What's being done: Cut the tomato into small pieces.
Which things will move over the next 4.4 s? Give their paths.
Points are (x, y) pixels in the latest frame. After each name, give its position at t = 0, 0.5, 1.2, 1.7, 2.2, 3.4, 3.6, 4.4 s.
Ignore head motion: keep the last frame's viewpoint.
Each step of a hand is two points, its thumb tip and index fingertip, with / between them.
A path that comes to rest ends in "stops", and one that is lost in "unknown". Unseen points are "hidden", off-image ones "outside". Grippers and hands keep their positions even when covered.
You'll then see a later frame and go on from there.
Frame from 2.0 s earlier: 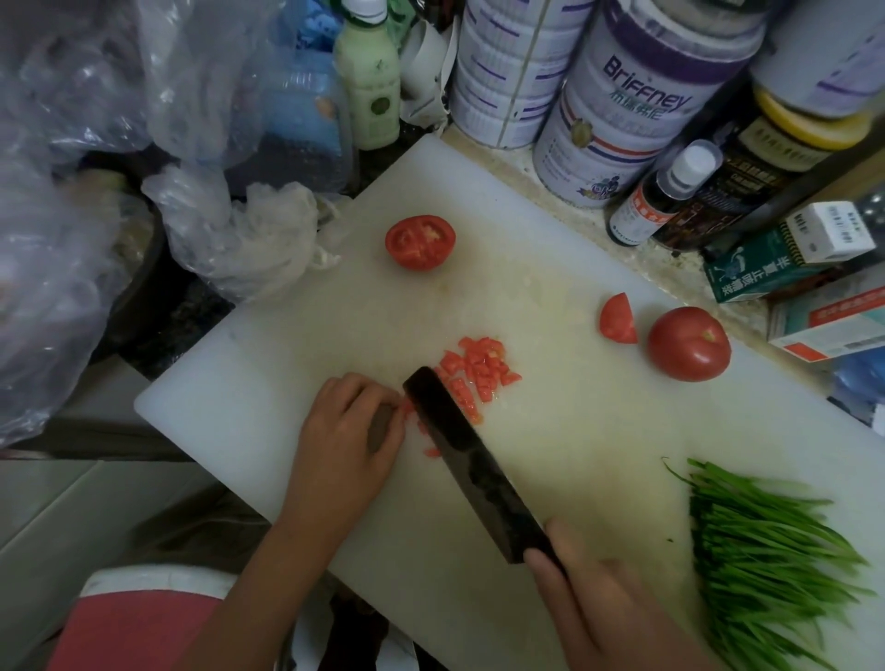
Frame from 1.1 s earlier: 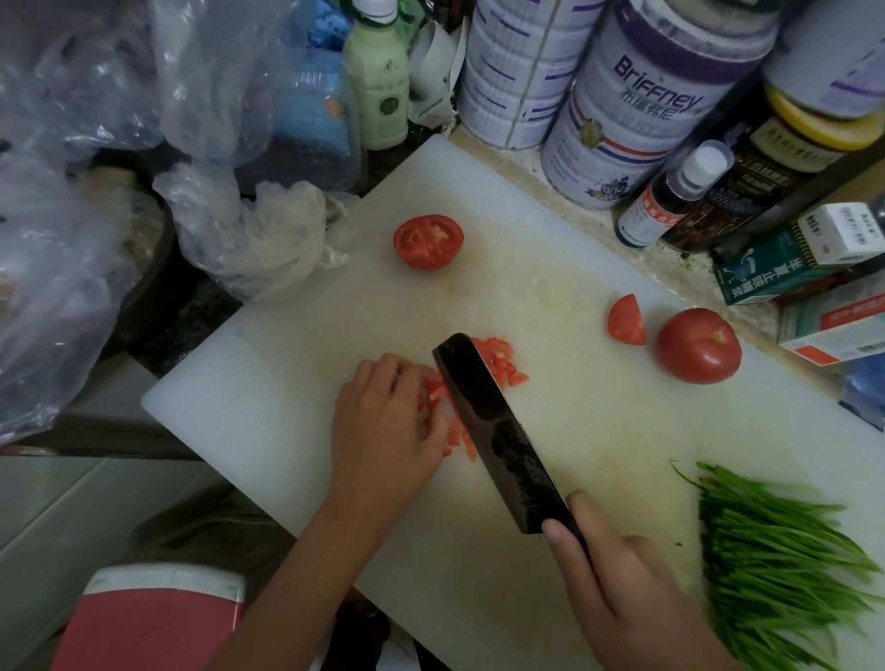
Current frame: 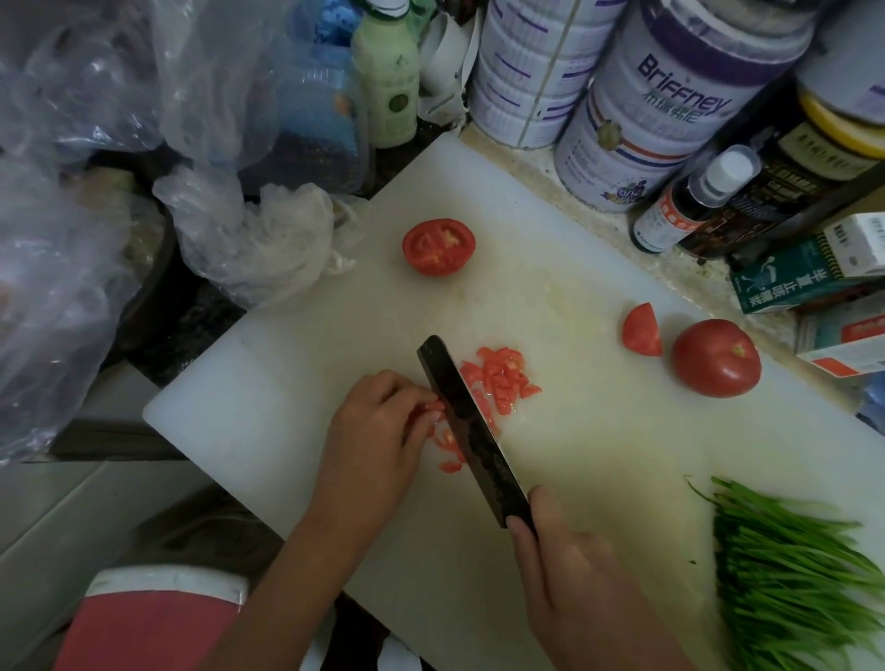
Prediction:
black kitchen knife: (478, 440) (529, 449) (594, 400) (573, 410) (566, 406) (485, 516) (460, 484) (589, 422)
pile of diced tomato: (484, 394) (484, 394) (500, 397) (500, 396) (506, 396) (478, 405) stops
left hand: (428, 419)/(432, 403) (425, 411)/(423, 395) (481, 441)/(443, 377) (494, 432)/(458, 371) (514, 395)/(481, 346) (440, 487)/(372, 354) (408, 470)/(353, 356) (453, 377)/(422, 330)
right hand: (500, 511)/(511, 503) (571, 546)/(554, 539) (633, 488)/(629, 492) (638, 495)/(623, 488) (615, 476)/(611, 484) (556, 599)/(544, 575) (518, 546)/(535, 558) (600, 490)/(594, 523)

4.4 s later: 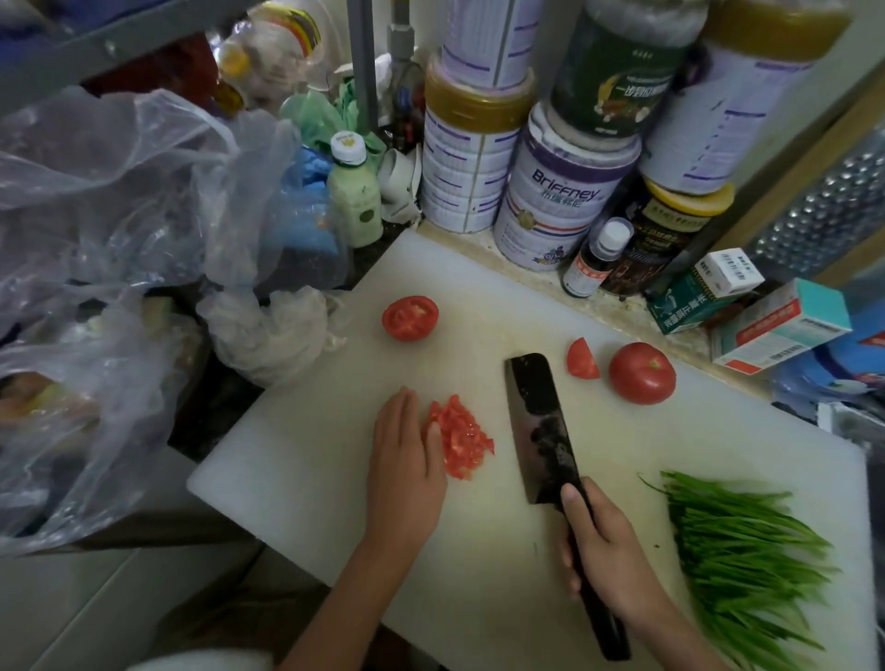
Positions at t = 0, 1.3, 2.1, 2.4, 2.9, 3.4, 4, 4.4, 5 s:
black kitchen knife: (545, 437) (550, 352) (587, 355) (547, 346) (502, 350) (492, 376) (462, 407) (463, 403) (577, 371)
pile of diced tomato: (458, 437) hidden (505, 349) stops
tomato half: (409, 318) (409, 318) (416, 316) (404, 321) (414, 329) (430, 392) (437, 409) (437, 404) (443, 328)
left hand: (433, 418)/(406, 385) (517, 321)/(505, 304) (453, 330)/(433, 307) (433, 342)/(388, 286) (425, 345)/(407, 300) (435, 414)/(429, 361) (442, 432)/(434, 387) (442, 428)/(436, 386) (449, 350)/(427, 308)
right hand: (561, 491)/(561, 518) (557, 378)/(550, 400) (616, 395)/(621, 419) (572, 387)/(578, 410) (520, 398)/(526, 420) (518, 437)/(528, 457) (499, 471)/(496, 462) (510, 488)/(499, 458) (603, 436)/(606, 448)

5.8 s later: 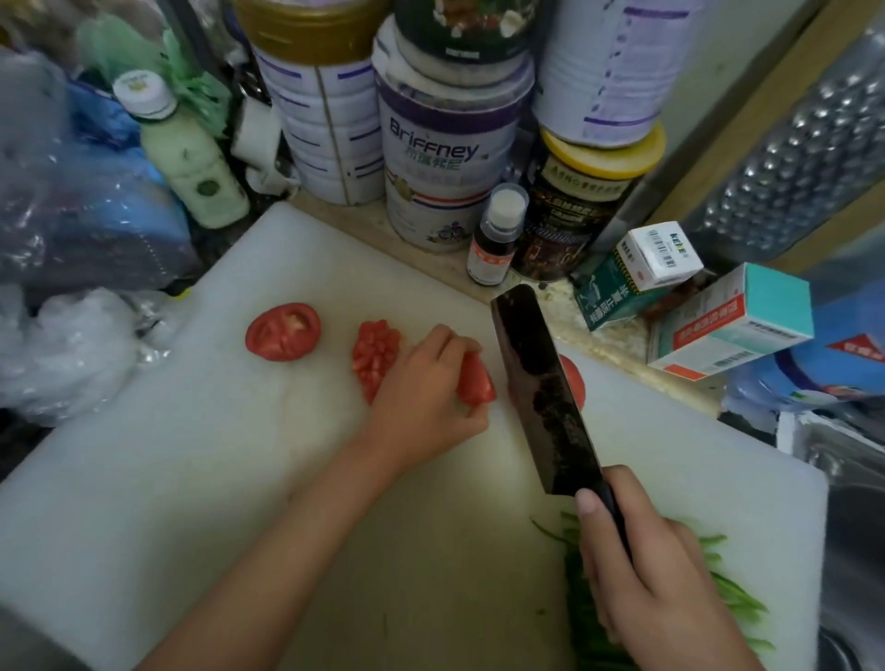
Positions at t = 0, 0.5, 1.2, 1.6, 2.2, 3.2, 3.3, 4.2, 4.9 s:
black kitchen knife: (548, 400) (353, 474) (295, 499) (301, 505) (307, 502) (296, 477) (299, 481) (272, 465) (291, 490)
tomato wedge: (474, 379) (299, 451) (276, 461) stops
left hand: (486, 404)/(473, 356) (302, 483)/(301, 417) (289, 481)/(275, 425) (288, 475)/(277, 423) (285, 480)/(274, 434) (280, 488)/(278, 430) (280, 487)/(280, 428) (282, 482)/(279, 433) (276, 488)/(268, 442)
right hand: (582, 503)/(578, 508) (397, 590)/(397, 554) (308, 607)/(334, 580) (287, 604)/(321, 600) (311, 594)/(332, 572) (310, 562)/(321, 577) (307, 569)/(329, 574) (269, 564)/(295, 561) (299, 578)/(318, 523)

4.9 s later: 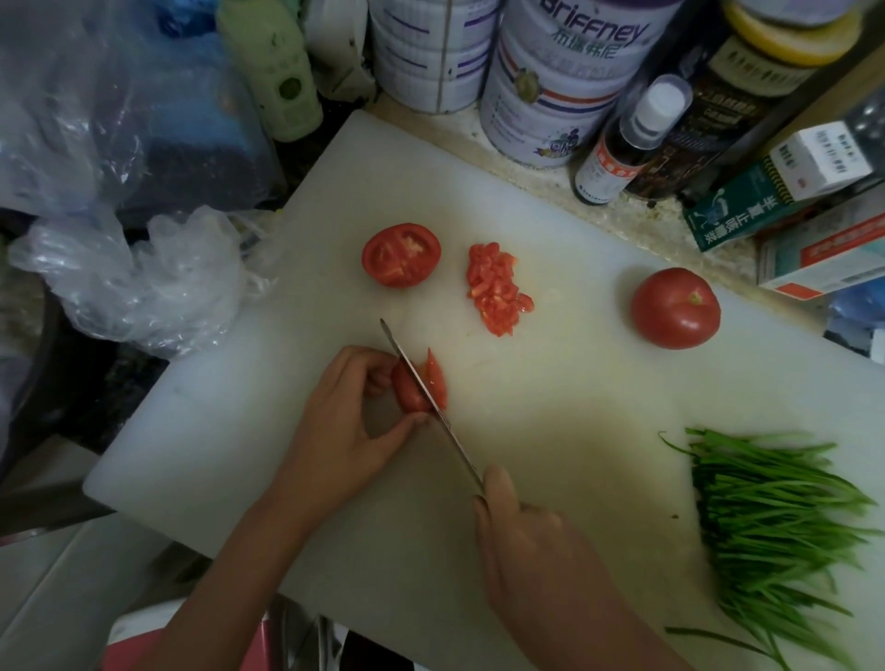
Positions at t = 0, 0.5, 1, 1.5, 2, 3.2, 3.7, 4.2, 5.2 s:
black kitchen knife: (440, 415) (437, 407) (420, 367) (423, 367) (444, 394) (459, 413) (442, 386) (445, 400) (400, 381)
left hand: (424, 414)/(400, 371) (422, 416)/(401, 374) (424, 422)/(403, 383) (426, 420)/(412, 374) (422, 424)/(409, 365) (413, 417)/(406, 371) (409, 411)/(398, 376) (402, 406)/(399, 385) (403, 421)/(389, 393)
right hand: (468, 495)/(470, 446) (462, 498)/(468, 478) (437, 437)/(453, 445) (439, 440)/(451, 442) (476, 468)/(487, 480) (495, 492)/(502, 521) (476, 471)/(473, 480) (465, 472)/(465, 489) (426, 487)/(428, 426)

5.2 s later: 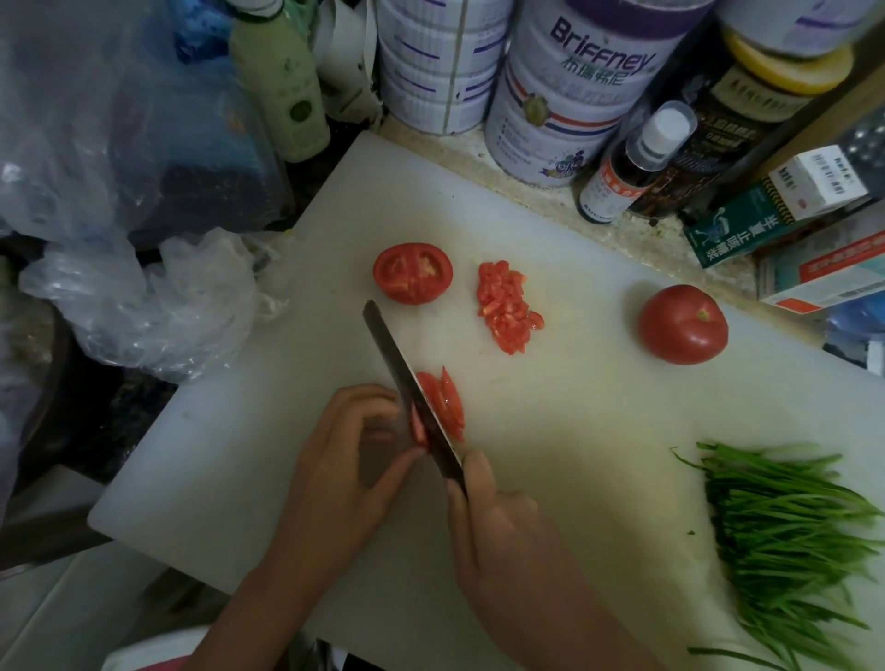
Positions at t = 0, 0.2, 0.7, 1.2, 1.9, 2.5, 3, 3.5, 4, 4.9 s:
black kitchen knife: (418, 401) (423, 396) (444, 437) (428, 408) (471, 408) (453, 412) (448, 417) (440, 415) (434, 397) (487, 431)
tomato wedge: (437, 407) (432, 410) (431, 406) (433, 406) (420, 401) (411, 407) (410, 406) (421, 399) stops
left hand: (420, 442)/(405, 414) (425, 439)/(420, 404) (423, 444)/(415, 409) (415, 443)/(415, 409) (437, 420)/(420, 375) (418, 419)/(416, 391) (417, 414)/(413, 397) (414, 411)/(408, 394) (414, 404)/(407, 390) (407, 415)/(409, 390)
right hand: (451, 512)/(445, 446) (445, 476)/(446, 451) (483, 558)/(479, 505) (452, 485)/(459, 468) (510, 502)/(509, 507) (493, 510)/(495, 508) (474, 513)/(484, 507) (458, 494)/(465, 479) (456, 469)/(462, 464) (534, 505)/(545, 509)

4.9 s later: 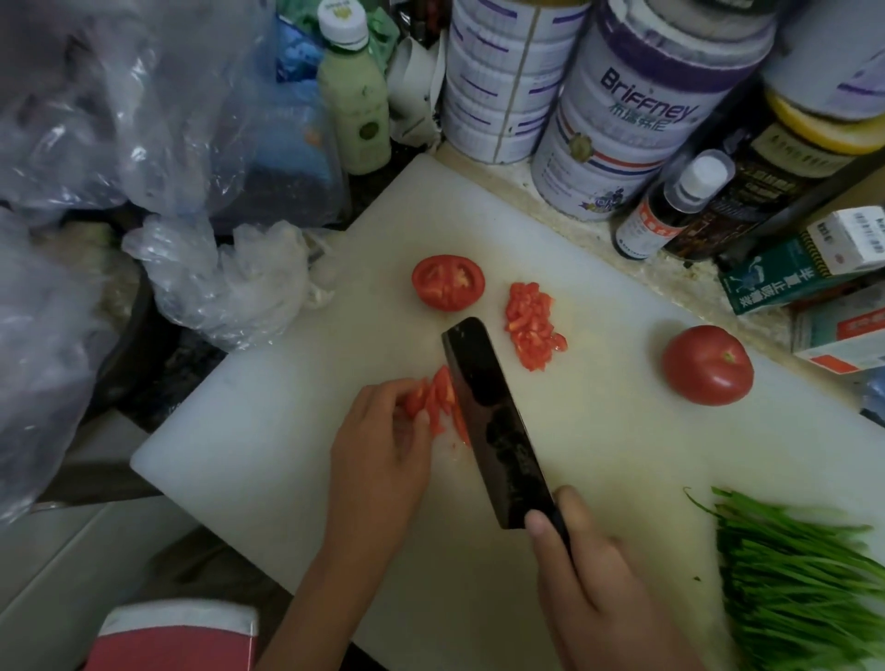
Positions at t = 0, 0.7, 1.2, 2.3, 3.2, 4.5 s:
black kitchen knife: (498, 432) (445, 418) (421, 374) (544, 425) (524, 450) (499, 448)
tomato wedge: (436, 401) (433, 405) (447, 398) (458, 397) (448, 431) (441, 429)
left hand: (424, 411)/(430, 387) (400, 415)/(409, 396) (404, 412)/(410, 397) (477, 408)/(442, 375) (459, 435)/(451, 393) (445, 442)/(436, 413)
right hand: (534, 509)/(544, 513) (472, 514)/(478, 512) (437, 442)/(441, 425) (584, 506)/(588, 513) (563, 514)/(569, 524) (546, 534)/(548, 519)

